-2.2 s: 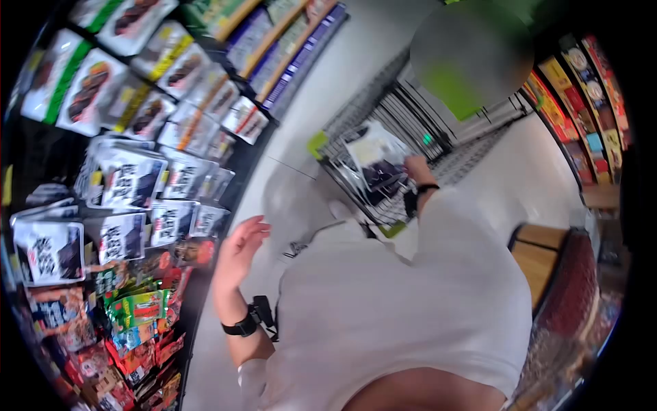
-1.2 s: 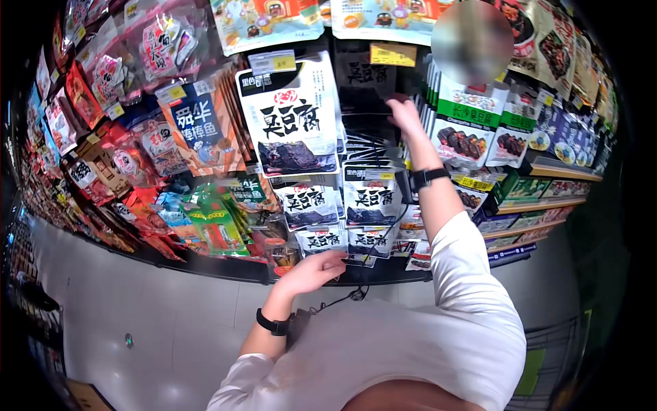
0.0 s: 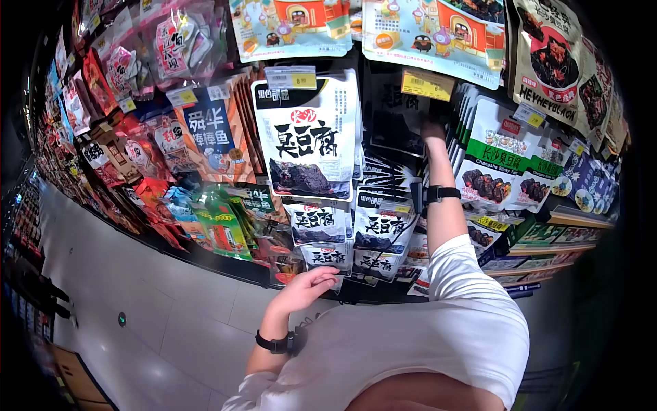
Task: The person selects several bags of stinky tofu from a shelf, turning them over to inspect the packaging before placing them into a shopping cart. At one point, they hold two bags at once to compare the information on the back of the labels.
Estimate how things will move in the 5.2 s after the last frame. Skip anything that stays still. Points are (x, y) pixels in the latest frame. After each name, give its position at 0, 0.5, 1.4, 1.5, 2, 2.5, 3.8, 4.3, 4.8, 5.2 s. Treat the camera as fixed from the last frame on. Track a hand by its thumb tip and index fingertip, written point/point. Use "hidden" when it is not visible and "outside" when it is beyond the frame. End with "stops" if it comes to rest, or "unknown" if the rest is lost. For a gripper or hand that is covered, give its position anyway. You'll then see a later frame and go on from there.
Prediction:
white stinky tofu bag: (398, 111) (417, 145) (409, 315) (402, 322) (430, 335) (455, 332) (473, 327) (463, 315) (433, 295) (411, 301)
left hand: (332, 281)/(338, 270) (324, 308)/(334, 297) (344, 370)/(348, 350) (354, 369)/(356, 348) (405, 367)/(407, 351) (428, 358)/(430, 342) (439, 338)/(446, 322) (421, 334)/(424, 313) (422, 340)/(427, 315) (396, 319)/(397, 302)
right hand: (418, 110)/(426, 105) (448, 143)/(445, 151) (450, 318)/(442, 312) (440, 325)/(432, 320) (454, 338)/(446, 333) (470, 340)/(462, 335) (486, 338)/(480, 332) (476, 328)/(469, 321) (416, 344)/(416, 334) (441, 329)/(450, 315)

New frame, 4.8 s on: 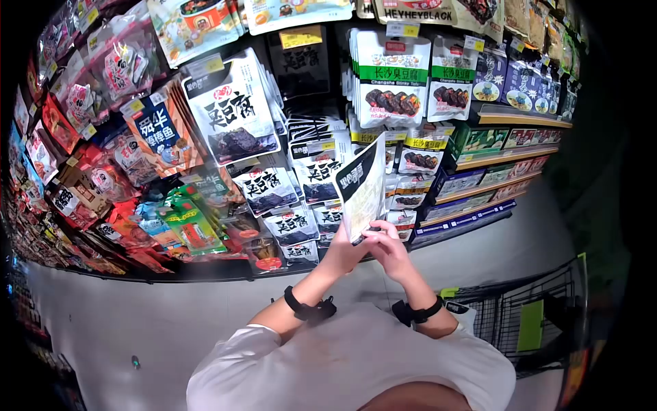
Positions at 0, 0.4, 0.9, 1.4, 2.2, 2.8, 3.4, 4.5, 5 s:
white stinky tofu bag: (362, 190) (350, 207) (357, 211) (421, 218) (457, 215) (451, 226) (441, 226) (419, 252) (435, 241)
white stinky tofu bag: (320, 171) (320, 171) (320, 171) (320, 171) (320, 171) (320, 171) (320, 171) (327, 171) (333, 179)
left hand: (373, 237)/(368, 213) (340, 225)/(339, 213) (338, 222)/(337, 210) (401, 222)/(401, 217) (435, 225)/(438, 217) (424, 226)/(426, 218) (422, 234)/(423, 229) (318, 181)/(314, 181) (324, 188)/(329, 187)
right hand: (372, 247)/(366, 235) (398, 234)/(402, 219) (401, 247)/(393, 244) (458, 254)/(449, 250) (473, 259)/(466, 245) (468, 275)/(468, 260) (461, 272)/(456, 258) (429, 273)/(436, 260) (449, 257)/(453, 245)

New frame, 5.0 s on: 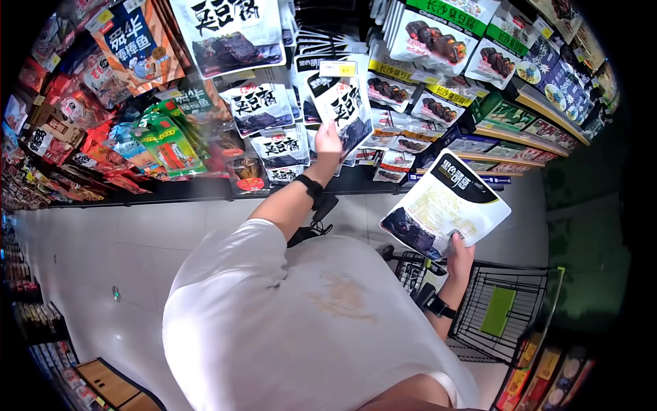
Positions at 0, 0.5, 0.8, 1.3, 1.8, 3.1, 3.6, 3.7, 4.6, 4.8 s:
white stinky tofu bag: (445, 209) (463, 185) (461, 188) (426, 196) (422, 206) (424, 202) (416, 199) stops
white stinky tofu bag: (342, 108) (357, 159) (306, 159) (305, 174) (313, 173) (303, 178) (300, 178) stops
left hand: (331, 117)/(336, 117) (331, 153)/(336, 156) (325, 152)/(338, 166) (348, 174)/(360, 194) (357, 181)/(368, 204) (339, 180)/(346, 209) (338, 182)/(356, 214) (341, 182)/(362, 212) (342, 181)/(379, 206) (343, 181)/(380, 205)
right hand: (456, 232)/(462, 218) (473, 207)/(475, 192) (476, 199)/(475, 181) (453, 210)/(447, 193) (458, 219)/(448, 205) (449, 229)/(444, 215) (447, 225)/(442, 210) stops

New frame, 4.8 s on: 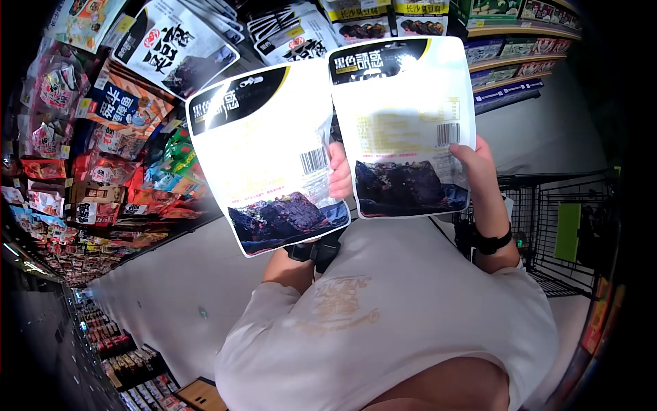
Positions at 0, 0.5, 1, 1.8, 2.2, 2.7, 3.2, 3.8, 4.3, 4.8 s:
white stinky tofu bag: (404, 127) (454, 112) (557, 190) (491, 231) (513, 242) (513, 242) hidden hidden hidden hidden
white stinky tofu bag: (269, 156) (337, 109) (337, 119) (322, 150) (355, 163) (504, 140) (498, 234) (496, 228) stops
left hand: (303, 141)/(347, 151) (300, 123)/(310, 112) (335, 128)/(341, 119) (368, 127)/(399, 134) (430, 154)/(445, 159) (456, 161)/(457, 156) (424, 139)/(423, 139) (300, 91)/(292, 88) (302, 79)/(295, 73) (276, 103)/(282, 87)
right hand: (453, 144)/(444, 130) (491, 137)/(484, 123) (570, 213)/(568, 207) (527, 205)/(527, 205) (444, 198)/(433, 193) (533, 201)/(528, 187) (504, 263)/(505, 257) (533, 234)/(530, 233) (461, 119)/(456, 121) outside

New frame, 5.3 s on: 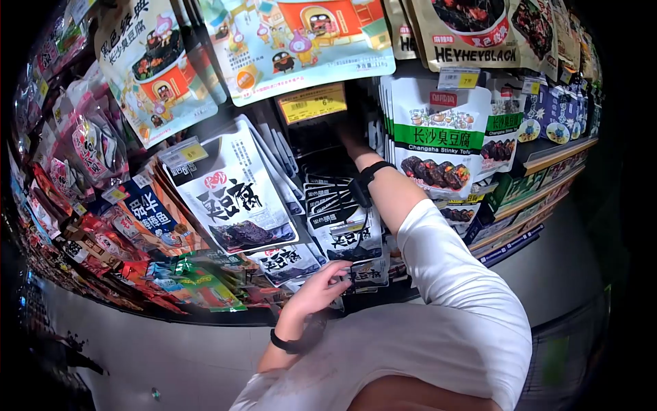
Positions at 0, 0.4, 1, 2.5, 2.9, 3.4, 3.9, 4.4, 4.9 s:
white stinky tofu bag: (313, 136) (311, 135) (319, 138) (486, 305) (523, 316) (563, 324) (487, 381) (484, 384) hidden
left hand: (348, 282)/(350, 264) (347, 281)/(348, 266) (337, 303)/(343, 288) (428, 343)/(438, 327) (463, 358)/(470, 336) (500, 361)/(502, 348) (468, 322)/(463, 310) (400, 274)/(402, 266) (349, 253)/(352, 247)
right hand: (333, 117)/(335, 113) (323, 128)/(326, 117) (357, 125)/(357, 127) (493, 344)/(489, 329) (523, 360)/(520, 346) (554, 358)/(552, 348) (502, 387)/(502, 384) (513, 328)/(509, 331) (341, 138)/(338, 135)

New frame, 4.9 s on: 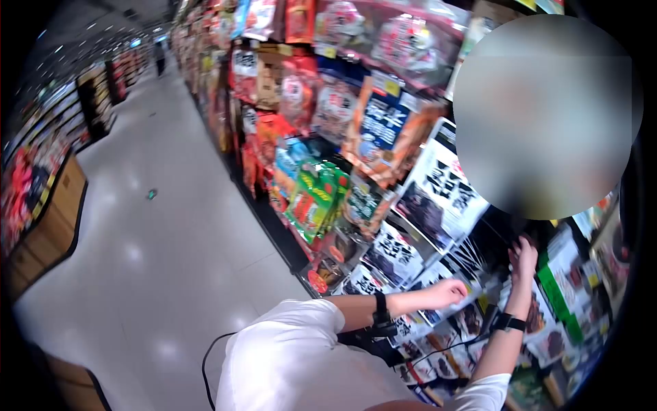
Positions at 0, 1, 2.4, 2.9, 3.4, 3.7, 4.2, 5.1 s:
white stinky tofu bag: hidden hidden (510, 291) (455, 368) (382, 398) (301, 361) (248, 301) (429, 401)
left hand: (460, 296)/(464, 295) (456, 281)/(459, 282) (443, 357)/(453, 344) (397, 401)/(405, 386) (331, 383)/(357, 373) (264, 375)/(285, 347) (219, 305)/(234, 291) (337, 393)/(357, 380)
right hand: (523, 235)/(521, 232) (519, 225)/(521, 217) (531, 304)/(527, 294) (467, 377)/(466, 361) outside/(397, 376) (329, 381)/(338, 350) (274, 345)/(288, 324) outside

